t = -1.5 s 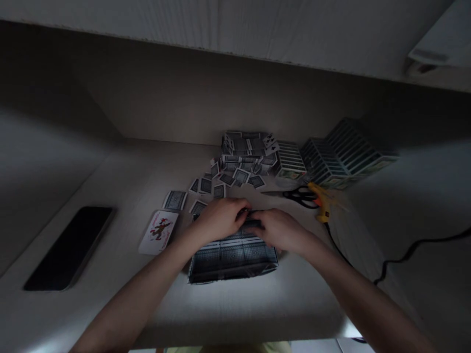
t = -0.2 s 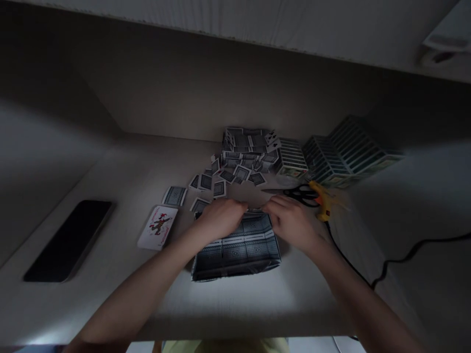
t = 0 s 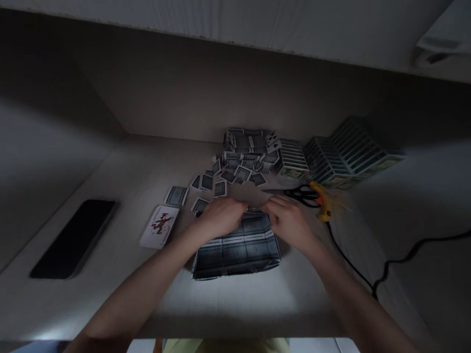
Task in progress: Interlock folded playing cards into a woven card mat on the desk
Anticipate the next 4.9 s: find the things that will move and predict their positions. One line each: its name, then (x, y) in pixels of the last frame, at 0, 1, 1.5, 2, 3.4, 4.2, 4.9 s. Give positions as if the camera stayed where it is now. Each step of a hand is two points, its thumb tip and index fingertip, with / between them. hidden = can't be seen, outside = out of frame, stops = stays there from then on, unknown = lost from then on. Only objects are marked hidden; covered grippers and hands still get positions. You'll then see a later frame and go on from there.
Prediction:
folded playing-card piece: (220, 188) (220, 188) (220, 188) (220, 188) (219, 187) (234, 195) (249, 202)
left hand: (243, 215)/(241, 215) (247, 215)/(243, 214) (244, 217)/(246, 212) (210, 216)/(213, 219) (225, 193)/(223, 185) (241, 194)/(238, 183) (239, 199)/(248, 196)

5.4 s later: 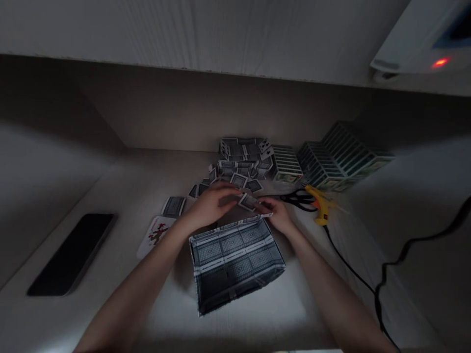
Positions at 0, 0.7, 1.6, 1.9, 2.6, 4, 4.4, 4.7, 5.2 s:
woven playing-card tray: (237, 262) (235, 267) (244, 258) (250, 259) (251, 261) (247, 261) (247, 261) stops
folded playing-card piece: (249, 202) (261, 191) (266, 193) (267, 193) (265, 194) (262, 197) stops
left hand: (237, 205)/(244, 196) (228, 228)/(235, 213) (237, 207)/(238, 195) (233, 203)/(240, 197) (230, 213)/(235, 215) (234, 203)/(228, 214) (234, 212)/(224, 220) (234, 212)/(226, 220) (231, 213)/(235, 207)
right hand: (255, 206)/(253, 206) (265, 197)/(264, 196) (266, 201)/(266, 200) (268, 200)/(268, 200) (266, 200)/(268, 200) (266, 201)/(266, 203) stops

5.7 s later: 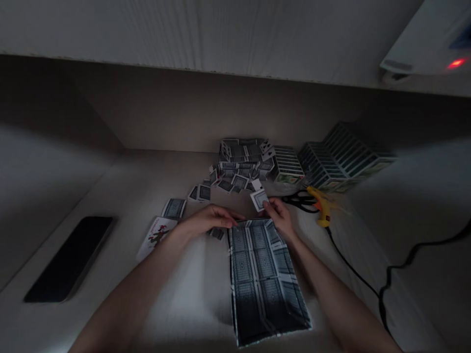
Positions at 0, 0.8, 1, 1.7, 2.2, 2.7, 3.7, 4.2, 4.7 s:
woven playing-card tray: (266, 278) (266, 279) (263, 278) (257, 272) (258, 274) (260, 280) stops
folded playing-card piece: (259, 199) (261, 198) (261, 199) (270, 198) (276, 195) (254, 209) (250, 213) (251, 215) (244, 216)
left hand: (234, 226)/(236, 226) (237, 230)/(240, 225) (232, 223)/(231, 232) (239, 212)/(236, 221) (237, 234)/(242, 212) (239, 233)/(244, 219) (236, 226)/(243, 219) stops
right hand: (265, 203)/(264, 205) (267, 202)/(265, 204) (267, 203)/(266, 205) (270, 203)/(270, 196) (275, 192)/(276, 190) (254, 216)/(251, 211) (255, 218)/(255, 221) (258, 220)/(255, 222) (249, 220)/(248, 222)

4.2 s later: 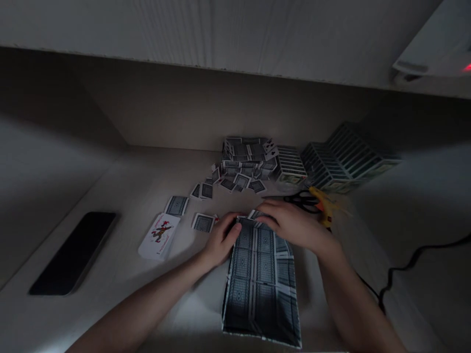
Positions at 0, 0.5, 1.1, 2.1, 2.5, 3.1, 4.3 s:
folded playing-card piece: (254, 214) (247, 215) (243, 216) (252, 216) (251, 215) (245, 215) (243, 215)
right hand: (260, 219)/(258, 221) (252, 218)/(250, 221) (248, 218)/(244, 220) (257, 217)/(251, 216) (256, 217)/(252, 217) (255, 219)/(255, 225) (250, 217)/(247, 219)

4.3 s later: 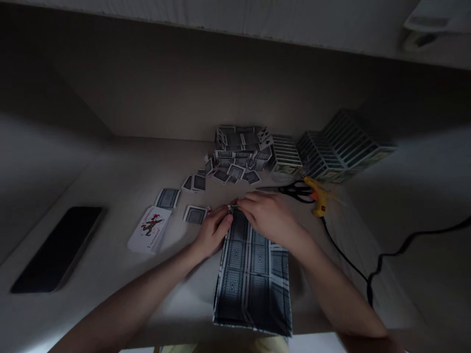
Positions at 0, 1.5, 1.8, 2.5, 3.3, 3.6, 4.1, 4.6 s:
left hand: (232, 216)/(241, 210) (233, 218)/(234, 223) (233, 218)/(236, 219) (233, 218)/(239, 215) (232, 218)/(240, 213) (233, 218)/(241, 213) (232, 218)/(241, 210) (227, 217)/(236, 207)
right hand: (243, 209)/(240, 211) (242, 210)/(237, 211) (243, 211)/(238, 211) (244, 211)/(238, 211) (253, 213)/(233, 211) (253, 209)/(239, 205) (251, 211)/(244, 209) (247, 210)/(243, 209)

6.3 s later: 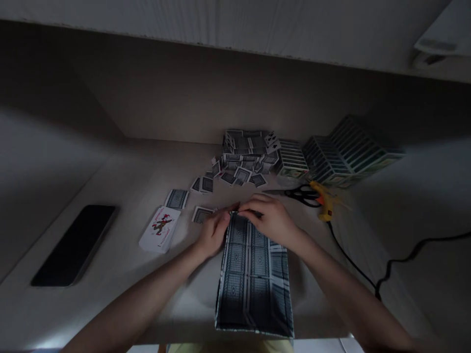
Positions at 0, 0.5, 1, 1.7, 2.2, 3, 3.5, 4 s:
left hand: (230, 216)/(240, 207) (234, 223)/(241, 209) stops
right hand: (242, 212)/(237, 214) (241, 212)/(237, 213) (242, 208)/(238, 213) (242, 212)/(238, 217) (254, 212)/(246, 212) (253, 218)/(247, 219) (247, 213)/(242, 215) (253, 213)/(248, 213)

